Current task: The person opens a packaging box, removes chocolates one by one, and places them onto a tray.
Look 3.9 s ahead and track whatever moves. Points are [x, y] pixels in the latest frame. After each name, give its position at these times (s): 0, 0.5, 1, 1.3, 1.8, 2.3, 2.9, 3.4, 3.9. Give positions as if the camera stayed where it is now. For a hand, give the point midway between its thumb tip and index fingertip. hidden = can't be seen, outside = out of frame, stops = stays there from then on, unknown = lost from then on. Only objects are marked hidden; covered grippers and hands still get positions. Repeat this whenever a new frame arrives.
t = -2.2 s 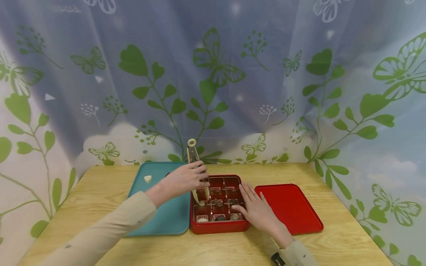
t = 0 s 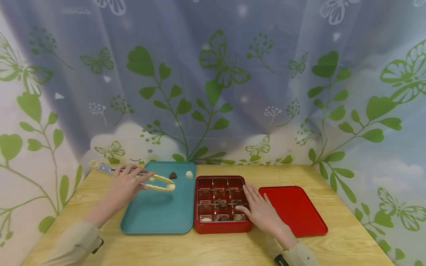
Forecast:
cream and grey tongs: [133, 176] [113, 179] [114, 181] [119, 181] [147, 179] [178, 174] [207, 175] [215, 175] [206, 176]
small oval white chocolate: [171, 187] [149, 190] stops
left hand: [155, 178] [137, 180] [137, 181] [144, 181] [170, 180] [197, 177] [215, 179] [221, 182] [217, 182]

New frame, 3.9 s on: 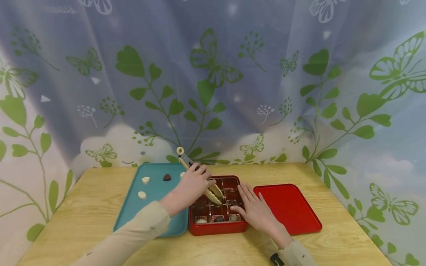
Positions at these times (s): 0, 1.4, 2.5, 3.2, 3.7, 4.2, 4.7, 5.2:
cream and grey tongs: [200, 177] [125, 182] [136, 180] [179, 171] [212, 173] [226, 173] [225, 173] [230, 174]
rectangular brown chocolate: [222, 201] [162, 188] [166, 192] stops
left hand: [211, 182] [149, 182] [161, 179] [197, 172] [222, 176] [232, 180] stops

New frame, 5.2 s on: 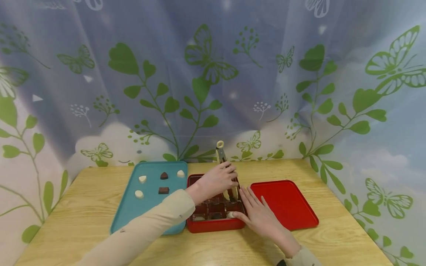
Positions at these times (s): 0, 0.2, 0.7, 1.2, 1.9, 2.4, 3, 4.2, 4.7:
cream and grey tongs: [227, 172] [218, 170] [180, 168] [145, 168] [153, 173] [149, 172] [149, 177] [192, 186] [193, 184]
oval dark chocolate: [232, 200] [234, 196] [215, 182] [183, 176] [179, 190] stops
left hand: [231, 180] [225, 177] [196, 169] [166, 169] [168, 176] [168, 173] [171, 180] [199, 194] [197, 190]

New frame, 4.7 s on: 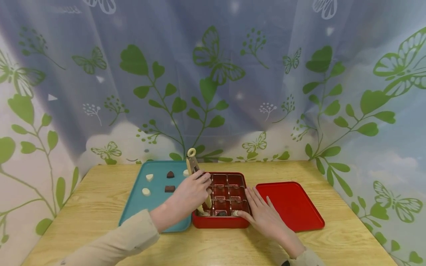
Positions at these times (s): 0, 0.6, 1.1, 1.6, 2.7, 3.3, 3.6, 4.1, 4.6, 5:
cream and grey tongs: [198, 183] [196, 187] [197, 189] [189, 186] [113, 189] [102, 198] [103, 196] [137, 189] [179, 183] [202, 183]
large oval white chocolate: [205, 214] [204, 214] [206, 214] [206, 211] [157, 193] [141, 210] stops
left hand: [203, 189] [201, 194] [201, 198] [198, 191] [140, 186] [128, 198] [132, 194] [163, 189] [198, 186] [212, 188]

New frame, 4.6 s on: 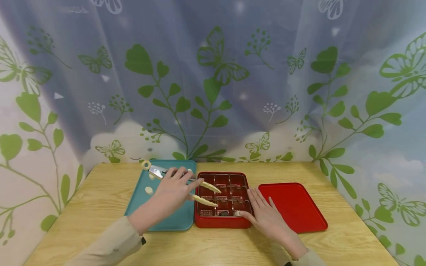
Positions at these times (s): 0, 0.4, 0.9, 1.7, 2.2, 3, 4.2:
cream and grey tongs: [182, 183] [204, 183] [218, 184] [204, 184] [183, 180] [132, 188] [165, 181]
teardrop dark chocolate: [224, 214] [224, 214] [224, 214] [228, 209] [219, 196] [171, 200] [167, 208]
left hand: [200, 186] [215, 188] [224, 192] [215, 189] [201, 182] [156, 190] [187, 184]

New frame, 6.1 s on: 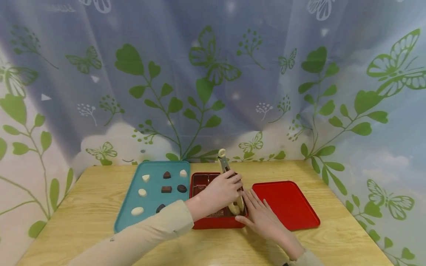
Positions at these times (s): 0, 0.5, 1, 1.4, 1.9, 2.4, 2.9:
cream and grey tongs: [230, 183] [202, 176] [156, 176] [145, 187] [149, 194] [130, 200] [109, 203]
round white chocolate: [237, 211] [229, 197] [193, 185] [180, 199] [181, 207] stops
left hand: [236, 189] [215, 180] [177, 176] [167, 188] [168, 194] [154, 192] [121, 192]

